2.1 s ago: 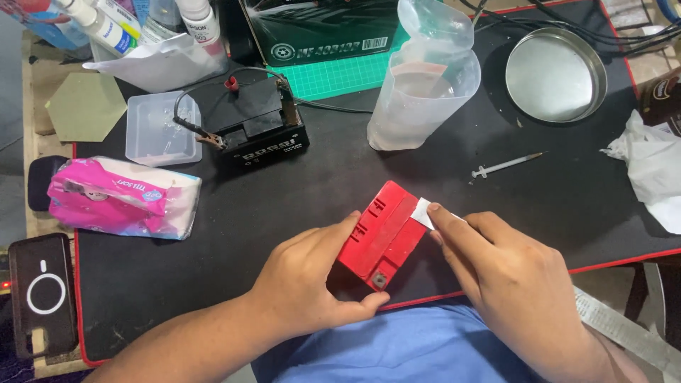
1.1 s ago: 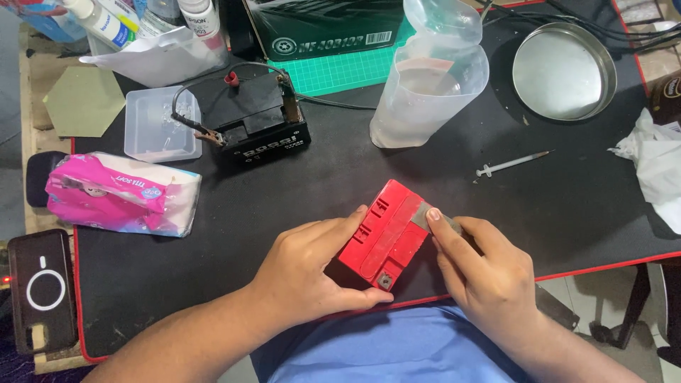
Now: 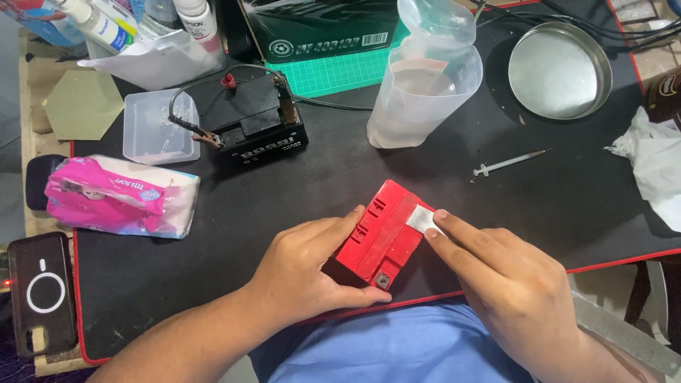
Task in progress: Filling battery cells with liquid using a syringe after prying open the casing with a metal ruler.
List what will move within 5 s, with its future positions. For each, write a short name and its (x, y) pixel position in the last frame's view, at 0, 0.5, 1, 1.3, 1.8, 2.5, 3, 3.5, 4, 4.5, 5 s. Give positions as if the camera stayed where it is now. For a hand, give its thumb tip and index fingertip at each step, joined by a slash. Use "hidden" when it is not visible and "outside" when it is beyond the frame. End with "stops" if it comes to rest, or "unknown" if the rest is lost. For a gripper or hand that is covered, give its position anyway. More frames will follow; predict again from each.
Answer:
metal ruler: (591, 317) (559, 314) (531, 303) (529, 302) (529, 302) (576, 321) (555, 308) (535, 306) (532, 303) (577, 311) (576, 307)
left hand: (389, 297)/(361, 208) (389, 296)/(362, 208) (390, 295)/(364, 207) (391, 295)/(365, 208) (391, 295)/(365, 208) (390, 298)/(361, 208) (401, 302)/(370, 206) stops
right hand: (465, 247)/(432, 234) (451, 246)/(430, 234) (450, 240)/(431, 236) (447, 238)/(431, 235) (450, 239)/(432, 235) (449, 261)/(426, 247) (437, 267)/(425, 250) (437, 263)/(426, 253) (434, 259)/(426, 252) (449, 263)/(436, 248) (451, 253)/(435, 237)

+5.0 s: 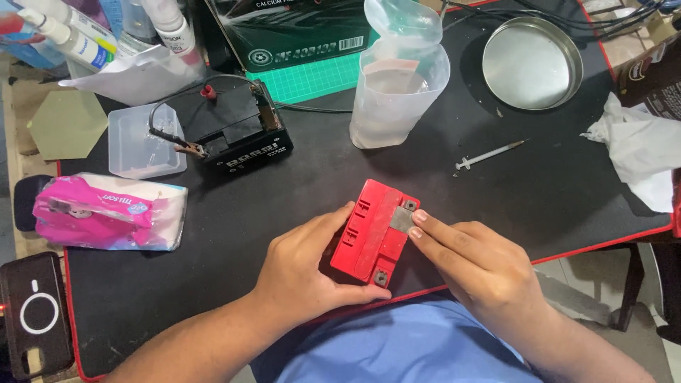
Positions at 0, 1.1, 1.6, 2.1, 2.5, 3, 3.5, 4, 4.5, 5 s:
metal ruler: (551, 289) (542, 310) (515, 305) (520, 297) (460, 206) (583, 207) (572, 207) (543, 210) (543, 202) (541, 200)
left hand: (389, 298)/(352, 205) (386, 299)/(349, 197) (385, 302)/(357, 196) (385, 299)/(357, 195) (387, 290)/(360, 192) (349, 280)/(359, 199) stops
right hand: (433, 247)/(415, 232) (424, 279)/(404, 260) (416, 278)/(402, 266) (420, 279)/(405, 263) (476, 234)/(462, 219) (466, 221)/(439, 206) (461, 223)/(432, 207) (457, 217)/(427, 206) (455, 219)/(425, 208) (457, 212)/(427, 203)

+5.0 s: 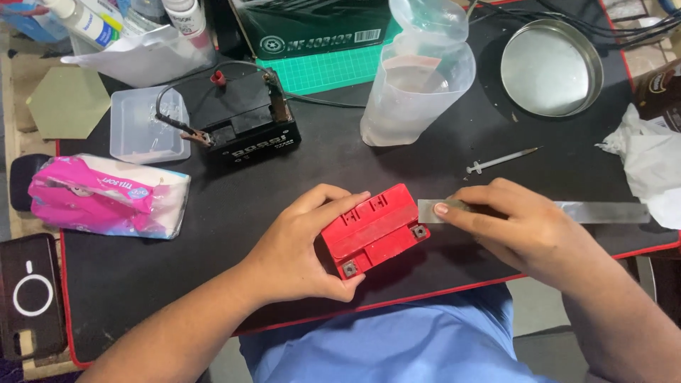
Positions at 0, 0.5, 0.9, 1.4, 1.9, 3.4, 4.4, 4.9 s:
metal ruler: (560, 212) (556, 200) (558, 200) (556, 199) (548, 198) (519, 189) stops
red battery cap strip: (375, 231) (375, 231) (375, 231) (410, 224) (409, 226) (369, 228) stops
left hand: (357, 280)/(369, 197) (329, 276)/(354, 192) (421, 266)/(376, 225) (435, 251)/(376, 227) (432, 250)/(375, 231) (349, 243)/(349, 216) stops
right hand: (470, 218)/(440, 207) (466, 199)/(454, 173) (464, 201)/(455, 174) (461, 199)/(453, 175) (457, 199)/(448, 176) (401, 247)/(389, 205) stops

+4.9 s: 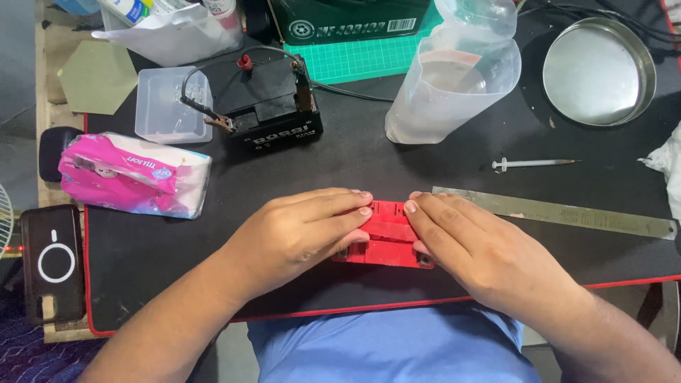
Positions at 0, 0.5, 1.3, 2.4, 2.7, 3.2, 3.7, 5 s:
red battery: (386, 234) (382, 234) (384, 228) (379, 211) (384, 218) (384, 232) (387, 235) (387, 224)
red battery cap strip: (386, 231) (388, 217) (388, 210) (383, 196) (413, 193) (511, 152) (504, 138) (504, 138)
syringe: (533, 164) (533, 164) (533, 164) (533, 164) (533, 164) (533, 164) (513, 166) (504, 220)
left hand: (363, 239)/(366, 217) (358, 220)/(368, 212) (349, 196)/(367, 202) (341, 175)/(366, 197) (331, 177)/(367, 197) (357, 282)/(374, 193) (355, 274)/(369, 200) (364, 265)/(367, 196)
right hand: (417, 248)/(409, 209) (427, 229)/(415, 205) (447, 209)/(425, 197) (435, 217)/(430, 201) (466, 207)/(464, 196) (570, 153)/(558, 144) (523, 175)/(512, 152) (522, 215)/(563, 205)

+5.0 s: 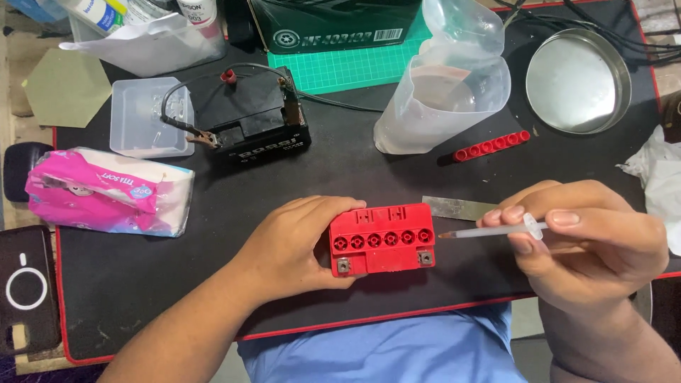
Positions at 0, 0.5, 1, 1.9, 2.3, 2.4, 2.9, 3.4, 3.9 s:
red battery: (382, 240) (381, 242) (381, 242) (382, 241) (399, 251) stops
syringe: (495, 231) (451, 237) (449, 239) (446, 236) (444, 245) (445, 249) (462, 250) (458, 242) (495, 240)
left hand: (357, 278)/(358, 208) (357, 275)/(359, 210) (357, 279)/(358, 210) (358, 282)/(360, 209) (402, 272)/(413, 225) (433, 270)/(441, 238) (449, 251)/(447, 244) (445, 252)/(445, 243) (468, 270)/(476, 225)
right hand: (515, 229)/(556, 221) (467, 237)/(488, 232) (465, 242)/(487, 237) (458, 241)/(477, 235) (472, 258)/(466, 249) (471, 264)/(469, 251) (500, 264)/(522, 263) (499, 266)/(557, 243) (504, 247)/(554, 228)

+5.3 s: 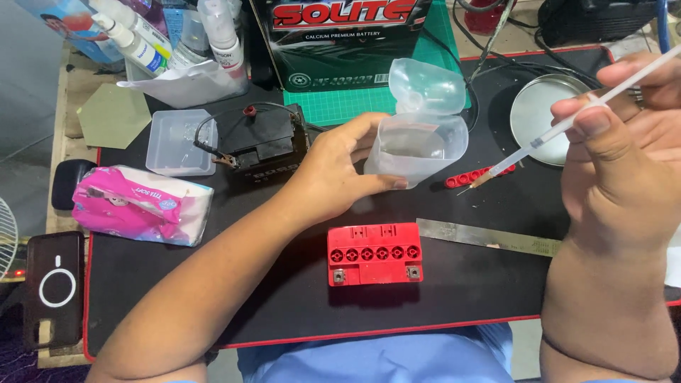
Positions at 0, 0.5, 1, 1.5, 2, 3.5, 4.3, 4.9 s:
syringe: (553, 133) (511, 114) (440, 105) (421, 104) (425, 110) (428, 110) (435, 111) (441, 117)
left hand: (407, 190)/(405, 128) (397, 204)/(383, 120) (399, 151)/(391, 124) (419, 120)/(420, 108) (424, 123)/(427, 108) (419, 122)/(417, 113) (422, 124)/(423, 114) (424, 127)/(427, 125)
right hand: (587, 107)/(622, 76) (540, 93)/(678, 43) (436, 95)/(462, 90) (419, 89)/(432, 81) (432, 106)/(432, 103) (447, 92)/(441, 93) (487, 75)/(479, 82) (504, 81)/(511, 87)

